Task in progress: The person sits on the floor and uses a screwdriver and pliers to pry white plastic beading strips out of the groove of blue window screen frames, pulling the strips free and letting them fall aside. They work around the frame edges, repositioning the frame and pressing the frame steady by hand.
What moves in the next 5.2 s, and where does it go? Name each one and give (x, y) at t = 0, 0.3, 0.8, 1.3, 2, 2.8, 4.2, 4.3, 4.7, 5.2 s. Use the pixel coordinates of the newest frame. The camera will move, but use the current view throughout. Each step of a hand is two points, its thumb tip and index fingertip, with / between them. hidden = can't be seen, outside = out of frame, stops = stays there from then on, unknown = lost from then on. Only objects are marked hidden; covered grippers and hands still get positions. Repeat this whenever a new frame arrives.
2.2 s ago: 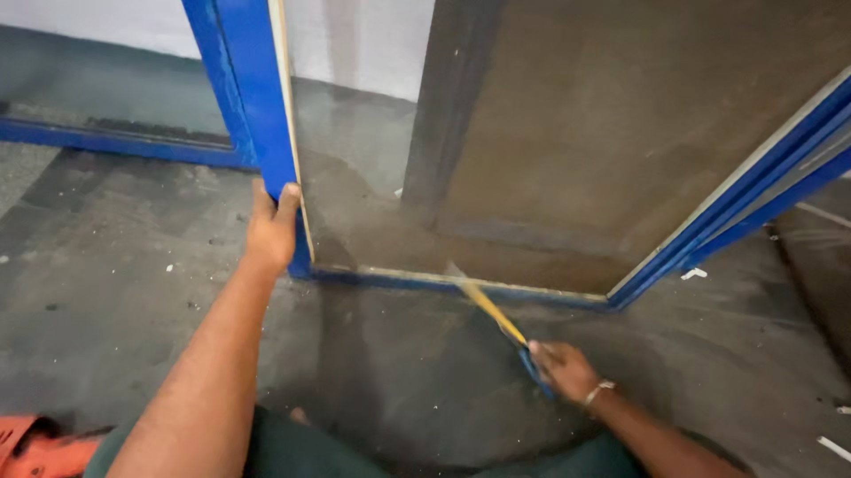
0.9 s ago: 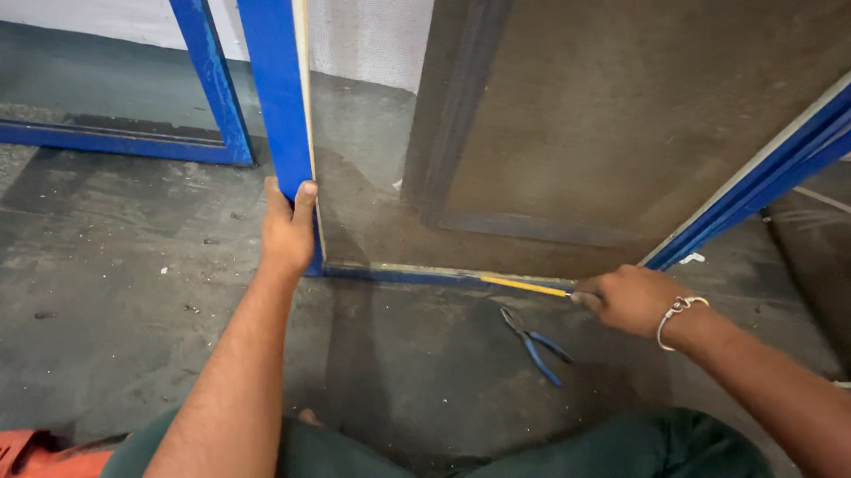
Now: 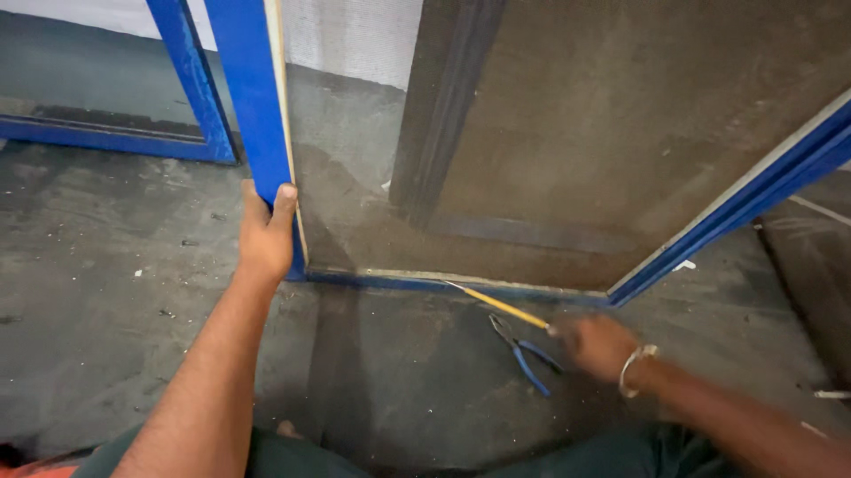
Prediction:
green-handled screwdriver with yellow shaft: (543, 325) (539, 326) (528, 319) (525, 303) (514, 303) (512, 302) (452, 299) (451, 300) (527, 309) (726, 318)
blue window screen frame: (505, 133) (504, 135) (500, 135) (498, 139) (504, 133) (511, 133) (535, 136) (541, 137) (518, 135) (502, 135)
left hand: (290, 188)/(279, 185) (290, 191)/(277, 187) (293, 190)/(273, 182) (291, 188)/(275, 172) (290, 190)/(272, 174) (292, 187)/(278, 182) (338, 193)/(322, 183) (344, 191)/(330, 187) (295, 187)/(268, 180) (311, 256)/(312, 264)
right hand: (566, 337)/(552, 328) (556, 340)/(547, 332) (544, 332)/(533, 323) (545, 308)/(541, 303) (533, 314)/(527, 299) (525, 307)/(523, 302) (464, 304)/(465, 300) (463, 306)/(465, 301) (538, 321)/(544, 317) (714, 302)/(688, 310)

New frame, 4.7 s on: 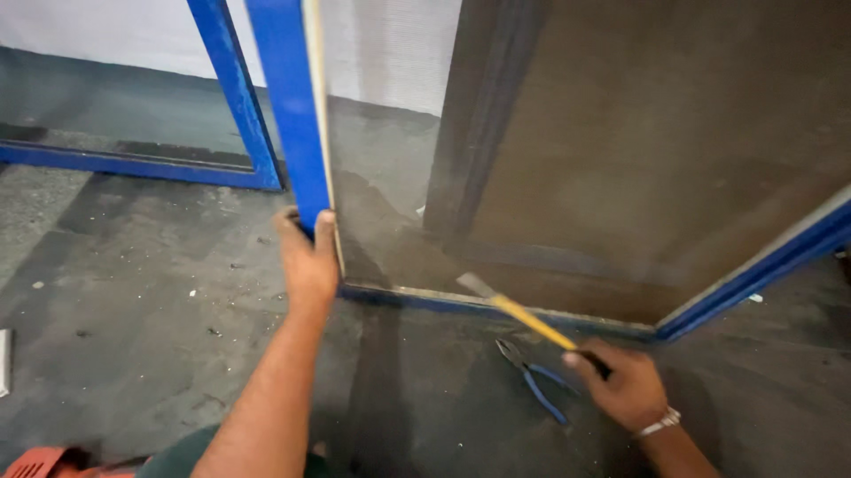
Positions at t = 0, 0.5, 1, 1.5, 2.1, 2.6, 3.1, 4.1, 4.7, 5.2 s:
green-handled screwdriver with yellow shaft: (561, 341) (795, 359) (737, 335) (740, 334) (737, 334) (723, 328) (738, 331) (769, 362) outside (667, 347)
blue window screen frame: (552, 157) (539, 157) (544, 162) (534, 163) (534, 169) (506, 157) (517, 141) (554, 168) stops
long white beading strip: (468, 300) (468, 300) (514, 309) (519, 308) (520, 293) (603, 266) (819, 210) (726, 337) (831, 363) (837, 354)
left hand: (326, 217)/(302, 211) (343, 281)/(345, 288) (348, 282)/(349, 285) (344, 267)/(351, 262) (357, 244)/(354, 238) (445, 193)/(434, 178) outside/(842, 217) (480, 379)/(459, 322) (499, 379)/(470, 328) (572, 388)/(544, 344)
right hand: (573, 355)/(579, 350) (779, 340)/(747, 348) (712, 321)/(703, 316) (716, 325)/(703, 319) (714, 324)/(700, 318) (702, 319)/(682, 318) (727, 319)/(705, 310) (753, 336)/(724, 340) outside (643, 339)/(634, 326)

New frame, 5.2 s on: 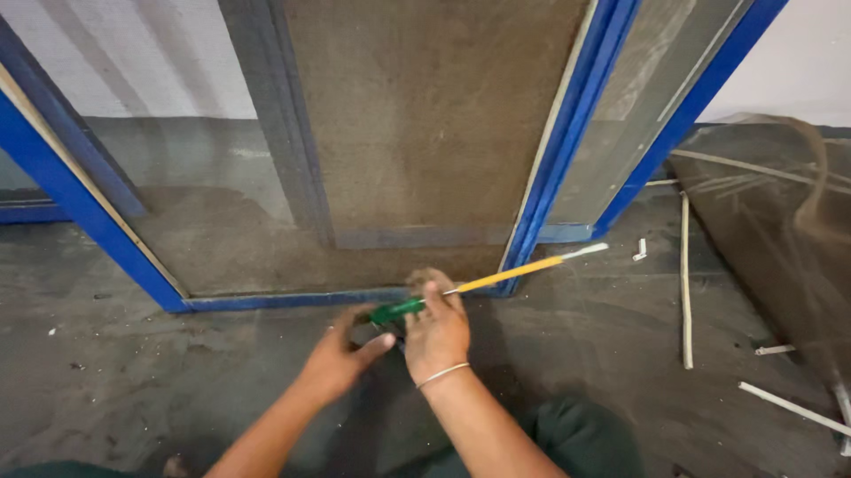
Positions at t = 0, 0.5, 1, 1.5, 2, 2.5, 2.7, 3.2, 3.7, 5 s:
green-handled screwdriver with yellow shaft: (465, 287) (328, 294) (337, 289) (342, 281) (342, 282) (347, 258) (345, 257) (346, 283) (338, 264) (331, 265)
blue window screen frame: (319, 146) (319, 146) (322, 156) (329, 158) (331, 157) (333, 154) (328, 154) (317, 147) (313, 145) (288, 149)
left hand: (387, 339)/(373, 307) (252, 309)/(253, 302) (274, 296)/(271, 292) (281, 289)/(270, 281) (287, 281)/(246, 300) (271, 244)/(260, 262) (266, 243)/(251, 260) (276, 276)/(259, 295) (251, 251)/(248, 264) (243, 257)/(234, 271)
right hand: (435, 283)/(433, 274) (462, 269)/(458, 265) (515, 247)/(528, 241) (514, 246)/(529, 236) (511, 246)/(529, 239) (511, 247)/(533, 239) (509, 244)/(538, 238) (500, 244)/(523, 234) (497, 245)/(528, 238) (480, 244)/(504, 222)

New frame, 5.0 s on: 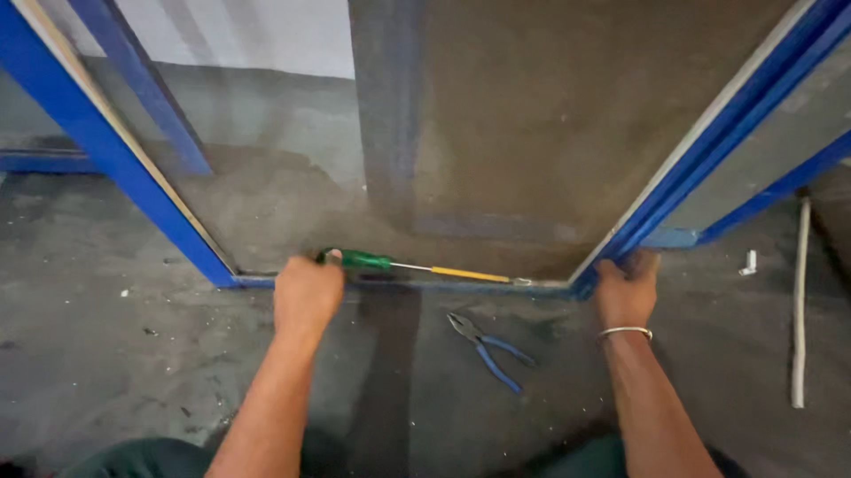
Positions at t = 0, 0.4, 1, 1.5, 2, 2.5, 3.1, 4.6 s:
green-handled screwdriver with yellow shaft: (425, 268) (422, 278) (461, 262) (434, 279) (464, 265) (448, 268) (476, 276) (402, 362)
blue window screen frame: (412, 139) (415, 136) (426, 136) (423, 136) (420, 128) (410, 133) (413, 113) (332, 129)
left hand: (332, 253)/(318, 265) (336, 269)/(320, 289) (375, 240)/(363, 251) (347, 268)/(335, 280) (385, 246)/(368, 260) (360, 245)/(351, 251) (396, 246)/(378, 271) (310, 316)/(313, 312)
right hand: (603, 263)/(633, 237) (608, 261)/(633, 250) (610, 263)/(632, 255) (609, 264)/(632, 253) (607, 266)/(629, 256) (606, 268)/(632, 252) (607, 274)/(637, 259) (551, 283)/(579, 256)

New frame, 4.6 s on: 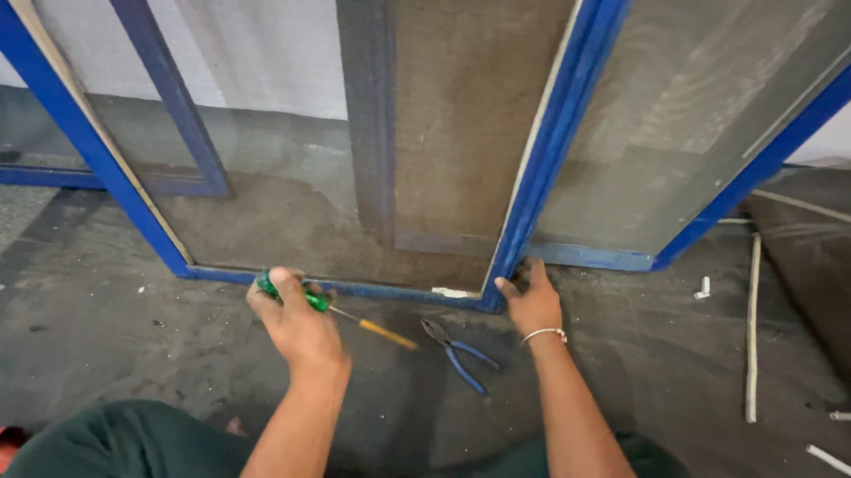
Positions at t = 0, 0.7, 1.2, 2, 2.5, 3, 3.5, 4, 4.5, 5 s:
green-handled screwdriver with yellow shaft: (351, 317) (437, 266) (444, 247) (507, 232) (522, 203) (525, 196) (540, 198) (554, 197) (548, 211) (486, 308)
blue-handled pliers: (453, 348) (453, 348) (453, 348) (453, 348) (513, 378) (605, 204) (623, 184) (588, 191) (566, 366) hidden
left hand: (279, 269)/(283, 272) (454, 244)/(444, 268) (472, 241)/(456, 257) (542, 236)/(510, 253) (554, 209)/(531, 225) (550, 206)/(538, 213) (565, 207)/(549, 213) (575, 205)/(558, 214) (571, 218)/(549, 227) (521, 309)/(506, 312)
right hand: (498, 282)/(523, 260) (499, 279)/(525, 260) (499, 278)/(524, 260) (488, 298)/(515, 285) (500, 376)/(512, 379) (635, 202)/(640, 194) (648, 219)/(639, 194) (629, 203)/(625, 184) (544, 327)/(586, 331) (510, 260)/(506, 251)

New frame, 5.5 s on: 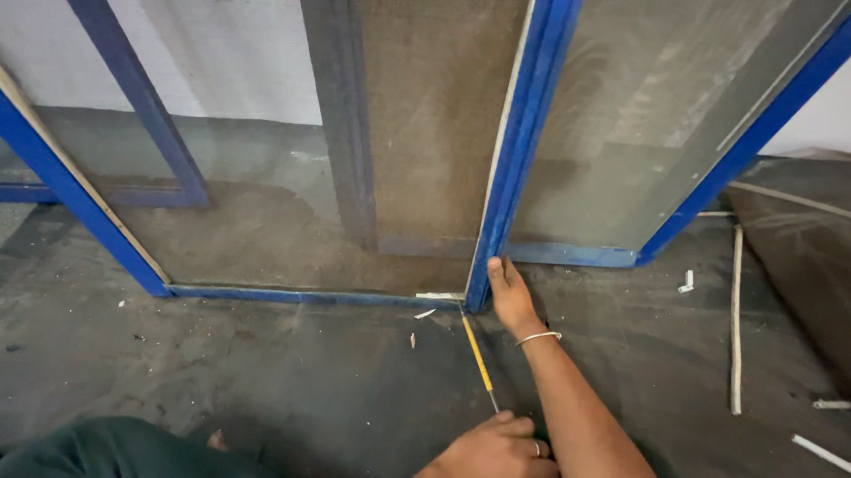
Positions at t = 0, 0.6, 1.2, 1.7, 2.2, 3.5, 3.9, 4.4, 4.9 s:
green-handled screwdriver with yellow shaft: (492, 396) (549, 371) (479, 389) (536, 359) (546, 349) (531, 290) (516, 347) (506, 328) (702, 302)
short white beading piece: (440, 296) (440, 296) (440, 296) (440, 296) (440, 296) (440, 296) (440, 296) (440, 296) (402, 293)
left hand: (542, 476)/(536, 473) (556, 386)/(556, 354) (383, 335)/(377, 289) (372, 329)/(376, 284) (378, 329)/(381, 282) (374, 332)/(378, 282) (363, 332)/(366, 280) (366, 334)/(369, 281) (387, 324)/(374, 281)
right hand: (493, 262)/(494, 250) (568, 379)/(574, 369) (485, 442)/(490, 391) (558, 408)/(542, 374) (566, 383)/(554, 349) (572, 311)/(551, 293) (544, 377)/(531, 352) (534, 341)/(526, 326) (637, 301)/(629, 323)

